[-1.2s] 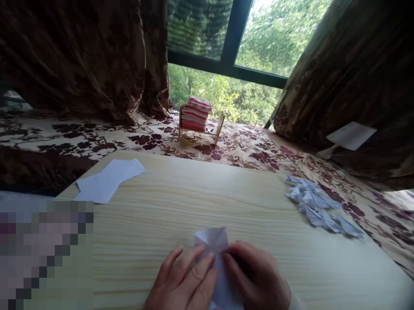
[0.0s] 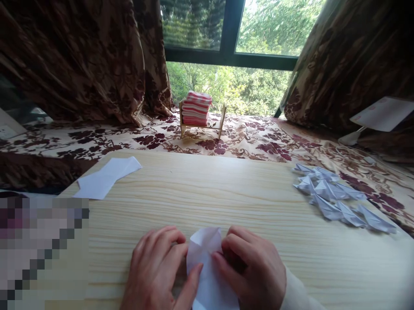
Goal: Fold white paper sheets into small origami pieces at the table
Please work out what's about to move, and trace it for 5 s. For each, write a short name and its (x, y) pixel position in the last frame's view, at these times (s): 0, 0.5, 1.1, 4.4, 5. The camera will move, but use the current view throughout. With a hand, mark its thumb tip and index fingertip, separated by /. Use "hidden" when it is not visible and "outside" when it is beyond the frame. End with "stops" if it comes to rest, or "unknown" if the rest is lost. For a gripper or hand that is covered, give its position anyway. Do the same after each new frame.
white creased paper sheet: (208, 270) (208, 275) (203, 280) (202, 301) (204, 302)
left hand: (190, 263)/(190, 254) (190, 263)/(193, 257) (187, 264)/(195, 270) outside/(197, 280) unknown
right hand: (219, 254)/(228, 265) (216, 259)/(222, 268) (213, 269)/(211, 269) (214, 294)/(207, 288) (225, 301)/(210, 288)

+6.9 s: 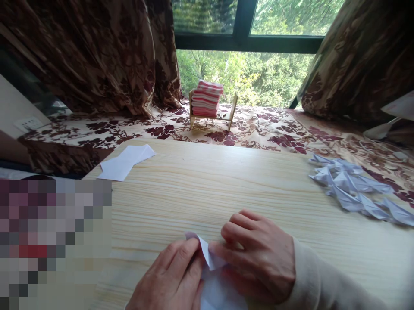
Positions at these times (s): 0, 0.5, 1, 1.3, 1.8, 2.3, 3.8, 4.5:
right hand: (224, 273)/(215, 253) (237, 290)/(227, 262) (230, 279)/(225, 263) (231, 278)/(228, 263) (235, 275)/(230, 264) (231, 274)/(228, 264) (231, 281)/(230, 265) (231, 282)/(231, 266)

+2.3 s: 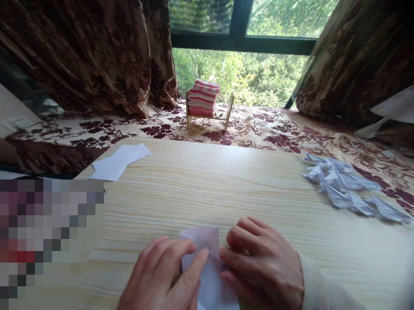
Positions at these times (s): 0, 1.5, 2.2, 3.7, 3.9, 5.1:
white creased paper sheet: (210, 270) (212, 279) (210, 280) (213, 286) (211, 287) (215, 284)
left hand: (186, 272)/(207, 251) (199, 251)/(204, 254) (187, 261)/(194, 261) (191, 271)/(205, 253) (188, 270)/(198, 255) (202, 266)/(207, 272)
right hand: (225, 273)/(222, 263) (224, 280)/(224, 264) (224, 280)/(225, 265) (222, 277)/(225, 271) (223, 273)/(226, 269) (222, 272)/(233, 278)

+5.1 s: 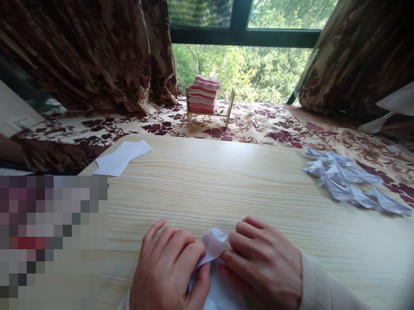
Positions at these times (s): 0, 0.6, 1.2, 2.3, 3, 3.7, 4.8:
white creased paper sheet: (214, 270) (211, 273) (198, 276) (192, 273) (195, 266) (197, 262) (199, 265)
left hand: (202, 254)/(207, 259) (194, 256)/(199, 271) (185, 246)/(195, 249) (179, 234)/(180, 243) (181, 242)/(190, 247) (182, 245)/(197, 242) (188, 257)/(199, 254)
right hand: (221, 260)/(232, 266) (220, 260)/(221, 258) (204, 252)/(199, 233) (211, 254)/(205, 252) (205, 243)/(201, 251) (209, 243)/(202, 247) (211, 252)/(205, 254)

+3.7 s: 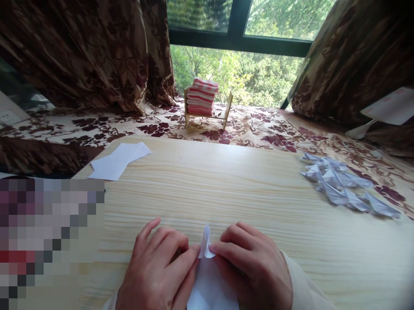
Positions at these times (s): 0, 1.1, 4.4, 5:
left hand: (191, 255)/(207, 252) (199, 270)/(209, 264) outside/(206, 274) outside/(206, 272)
right hand: (218, 253)/(211, 256) (221, 262)/(214, 264) (224, 244)/(224, 247) (217, 257)/(214, 255)

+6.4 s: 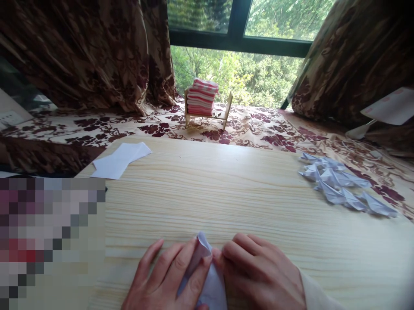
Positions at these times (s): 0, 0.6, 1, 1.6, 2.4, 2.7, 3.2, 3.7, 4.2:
white creased paper sheet: (210, 276) (210, 277) (208, 281) (203, 280) (206, 282) (207, 283) (207, 284) (209, 284) (211, 285)
left hand: (206, 297)/(210, 259) (206, 295)/(207, 264) (205, 296)/(208, 264) (203, 300)/(205, 262) (205, 309)/(210, 266) (206, 307)/(209, 265) (206, 307)/(209, 267) (206, 305)/(209, 269) (205, 304)/(212, 266)
right hand: (219, 266)/(216, 266) (231, 259)/(205, 250) (219, 249)/(203, 253) (202, 239)/(194, 247) (203, 242)/(199, 252) (203, 242)/(199, 252) (205, 243)/(199, 251) (226, 287)/(210, 277) (223, 270)/(221, 279)

